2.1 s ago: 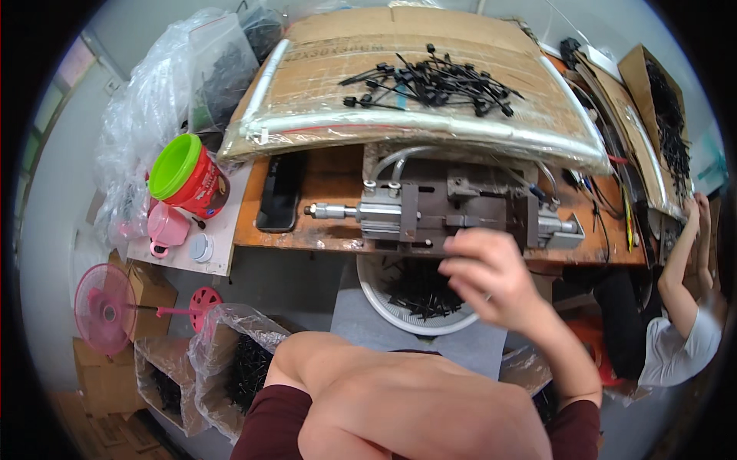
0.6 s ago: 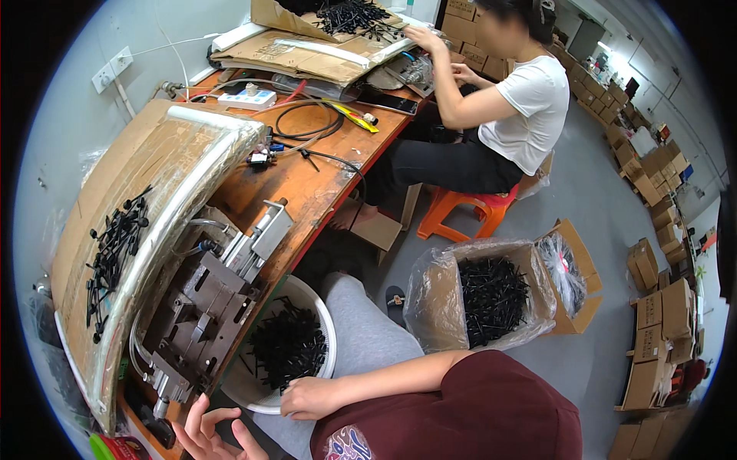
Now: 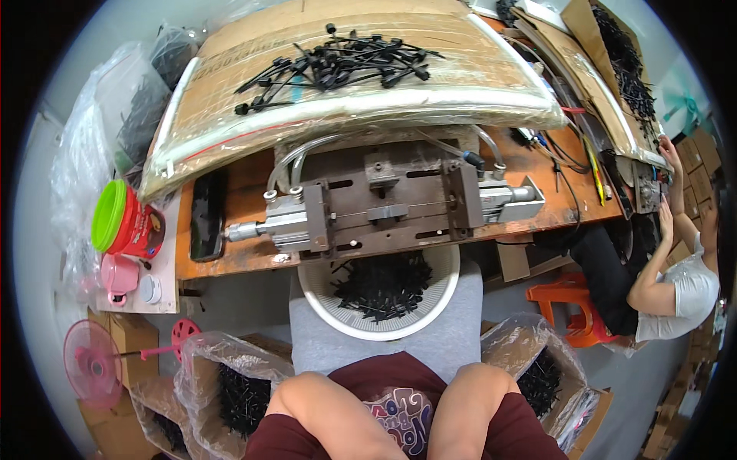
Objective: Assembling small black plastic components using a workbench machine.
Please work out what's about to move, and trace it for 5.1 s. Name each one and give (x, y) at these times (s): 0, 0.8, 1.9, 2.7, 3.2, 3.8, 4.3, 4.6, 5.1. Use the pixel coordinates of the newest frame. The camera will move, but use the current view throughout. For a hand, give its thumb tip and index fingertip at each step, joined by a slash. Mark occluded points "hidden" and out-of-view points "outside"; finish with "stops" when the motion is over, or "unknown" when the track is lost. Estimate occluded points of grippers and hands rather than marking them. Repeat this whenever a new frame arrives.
bunch of black plastic stems: hidden hidden (288, 20) (462, 273) (480, 270) (464, 268) (494, 253) (501, 266) (445, 285)
black plastic stem: hidden hidden hidden (383, 228) (389, 212) (388, 219) hidden hidden hidden
black plastic stem: hidden hidden hidden hidden hidden (420, 270) (389, 218) (389, 210) (389, 228)
left hand: outside (366, 419)/(309, 348) (363, 362)/(333, 321) (398, 287)/(396, 255) (400, 265)/(397, 246) (412, 290)/(417, 256) (399, 278)/(399, 258) (398, 262)/(397, 246) (432, 307)/(425, 273)
right hand: outside (394, 244)/(379, 224) (264, 58)/(277, 50) (438, 256)/(436, 241) (482, 267)/(483, 260) (481, 247)/(468, 259) (485, 250)/(481, 233) (477, 256)/(479, 237) (433, 282)/(431, 258)

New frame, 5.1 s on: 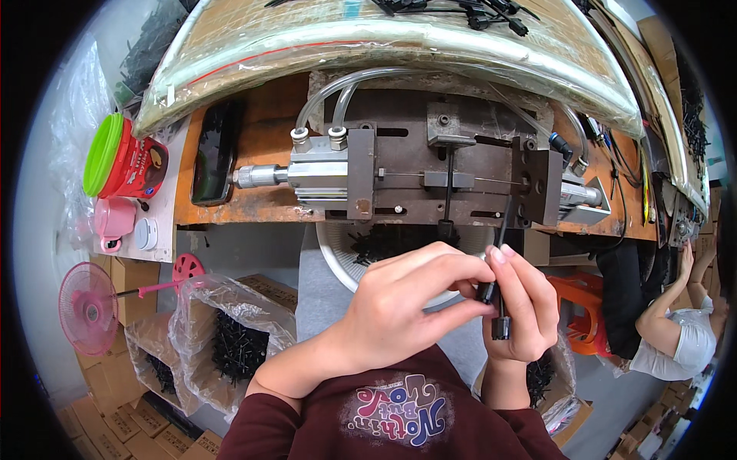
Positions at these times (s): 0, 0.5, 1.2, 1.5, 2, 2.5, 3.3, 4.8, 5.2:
bunch of black plastic stems: (501, 287) (542, 306) (501, 231) (454, 192) (449, 184) hidden hidden hidden hidden
bunch of black plastic stems: outside outside outside outside outside (434, 233) (404, 235) (452, 181) (452, 178)
black plastic stem: (486, 287) (450, 186) (453, 192) hidden hidden hidden hidden hidden hidden
black plastic stem: hidden hidden hidden hidden hidden (476, 274) (447, 180) hidden hidden
left hand: (481, 311)/(487, 273) (442, 250)/(448, 227) (400, 48)/(395, 27) outside outside (391, 236)/(435, 194) (387, 251)/(422, 220) (443, 261)/(450, 230) (453, 247)/(451, 226)
right hand: (486, 279)/(495, 253) (515, 309)/(546, 234) (481, 266)/(496, 246) (452, 246)/(459, 230) (445, 245)/(452, 224) (468, 312)/(480, 272) (448, 246)/(450, 222) outside (439, 9)/outside

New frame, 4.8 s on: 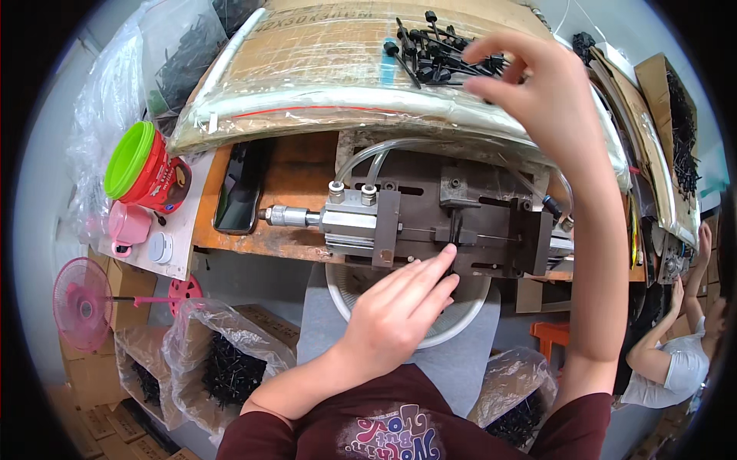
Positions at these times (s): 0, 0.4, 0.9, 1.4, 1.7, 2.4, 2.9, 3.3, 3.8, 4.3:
bunch of black plastic stems: (455, 236) (453, 232) (455, 231) (454, 230) (454, 256) hidden hidden hidden hidden hidden
bunch of black plastic stems: hidden (424, 67) (438, 72) (509, 25) (532, 30) (546, 247) (549, 278) (542, 297) (504, 274) (534, 291)
black plastic stem: hidden hidden hidden hidden hidden (461, 255) (453, 239) (454, 232) (451, 261) hidden
black plastic stem: hidden hidden hidden hidden hidden hidden hidden hidden (481, 299) (454, 232)
left hand: (444, 304)/(452, 278) (453, 292)/(452, 274) (446, 292)/(449, 276) (445, 292)/(449, 276) (458, 328)/(458, 303) (437, 300)/(446, 267) (444, 300)/(448, 280) (447, 292)/(450, 270) (470, 343)/(477, 310) (449, 292)/(452, 272)
right hand: (476, 76)/(478, 54) (454, 78)/(420, 52) (455, 83)/(444, 67) (500, 27)/(509, 24) (537, 27)/(542, 23) (543, 258)/(567, 249) (532, 288)/(560, 290) (514, 308)/(549, 311) (474, 304)/(490, 299) (533, 305)/(552, 279)

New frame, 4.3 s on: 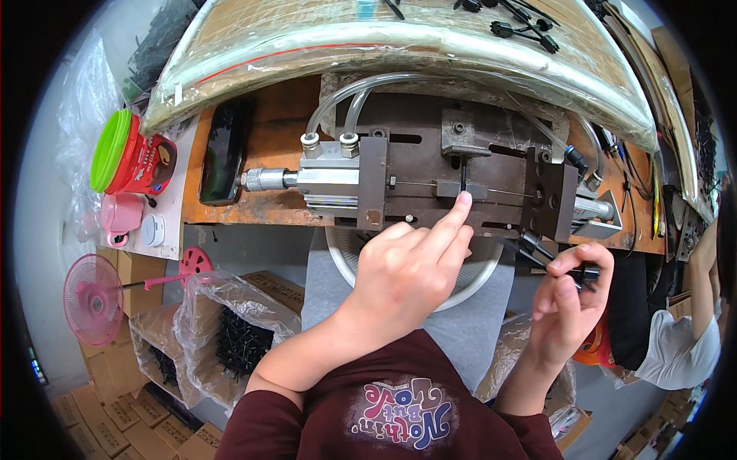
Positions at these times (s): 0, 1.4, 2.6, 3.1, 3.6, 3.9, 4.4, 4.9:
bunch of black plastic stems: (558, 262) (570, 252) (561, 287) (498, 247) (472, 201) (468, 194) (457, 226) hidden
black plastic stem: hidden hidden (463, 186) (463, 206) hidden hidden hidden hidden
left hand: (459, 257)/(463, 233) (453, 254)/(459, 232) (453, 255)/(462, 231) (440, 282)/(453, 259) (500, 459)/(515, 417) outside unknown
right hand: (556, 279)/(579, 249) (575, 278)/(579, 247) (560, 319)/(581, 246) (488, 267)/(499, 247) (472, 250)/(472, 234) (472, 249)/(473, 233) (455, 280)/(458, 265) (448, 302)/(454, 282)

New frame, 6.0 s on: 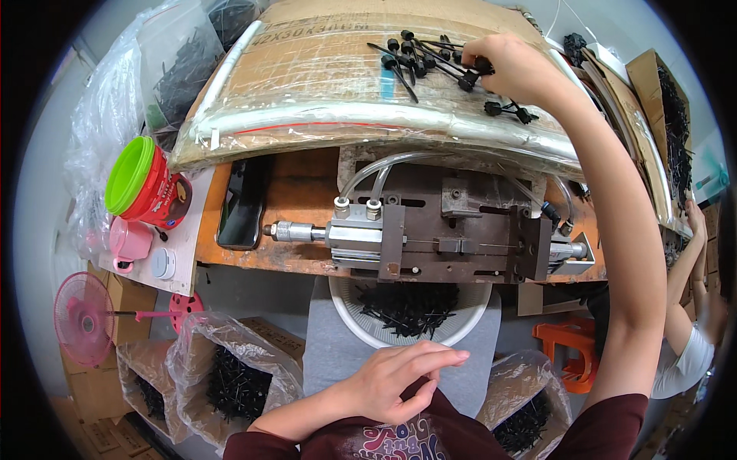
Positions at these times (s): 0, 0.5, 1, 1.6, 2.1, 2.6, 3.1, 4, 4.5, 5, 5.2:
bunch of black plastic stems: (481, 64) (563, 119) (503, 262) (552, 310) (539, 318) (544, 313) (531, 308) (463, 246) (462, 243) (460, 243) hidden
bunch of black plastic stems: hidden hidden hidden hidden hidden hidden hidden (404, 56) (401, 69) (530, 216) (500, 309)
black plastic stem: hidden hidden (474, 281) (459, 245) (459, 241) hidden hidden hidden hidden hidden hidden
black plastic stem: hidden hidden hidden hidden (524, 319) (461, 248) (461, 239) hidden hidden hidden hidden
left hand: (433, 382)/(458, 352) (435, 302)/(446, 264) (448, 313)/(468, 295) (452, 302)/(458, 286) (460, 309)/(465, 285) (451, 315)/(461, 292) (456, 304)/(463, 280) (455, 303)/(457, 284) (455, 296)/(457, 281) (460, 306)/(467, 273) (463, 338)/(479, 305)
right hand: (490, 74)/(471, 55) (530, 115)/(530, 100) (495, 262)/(488, 236) (533, 299)/(551, 281) (508, 312)/(526, 308) (529, 301)/(537, 286) (542, 295)/(526, 298) (400, 70)/(423, 55) (439, 80)/(434, 73) (528, 183)/(524, 147) (494, 282)/(498, 254)

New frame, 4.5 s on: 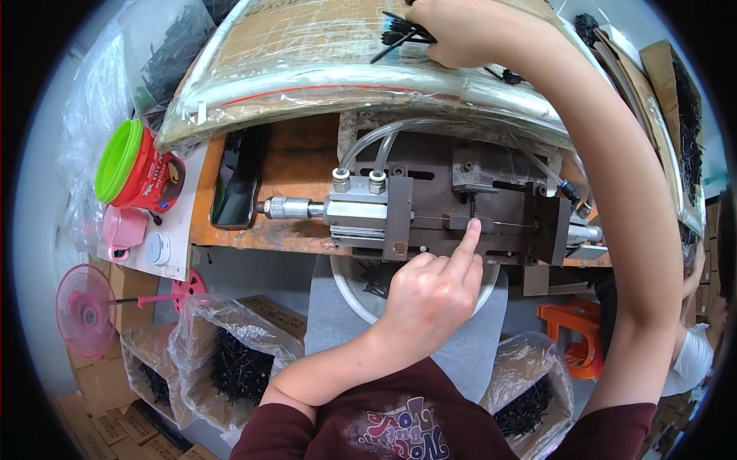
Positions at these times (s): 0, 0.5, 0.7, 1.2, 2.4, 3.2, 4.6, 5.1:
bunch of black plastic stems: (405, 32) (554, 195) (516, 297) (558, 310) (555, 302) (543, 297) (549, 353) (566, 346)
black plastic stem: hidden hidden (499, 300) (472, 221) hidden hidden hidden hidden
left hand: (465, 278)/(467, 262) (472, 291)/(481, 255) (475, 327)/(495, 293) (459, 287)/(468, 267) (461, 291)/(471, 269) (465, 305)/(474, 285) (452, 295)/(466, 275) (467, 294)/(481, 271)
right hand: (448, 44)/(442, 38) (552, 158)/(549, 116) (509, 266)/(516, 236) (523, 285)/(543, 274) (543, 294)/(551, 284) (547, 285)/(538, 269) (543, 310)/(513, 313) (582, 312)/(564, 259)

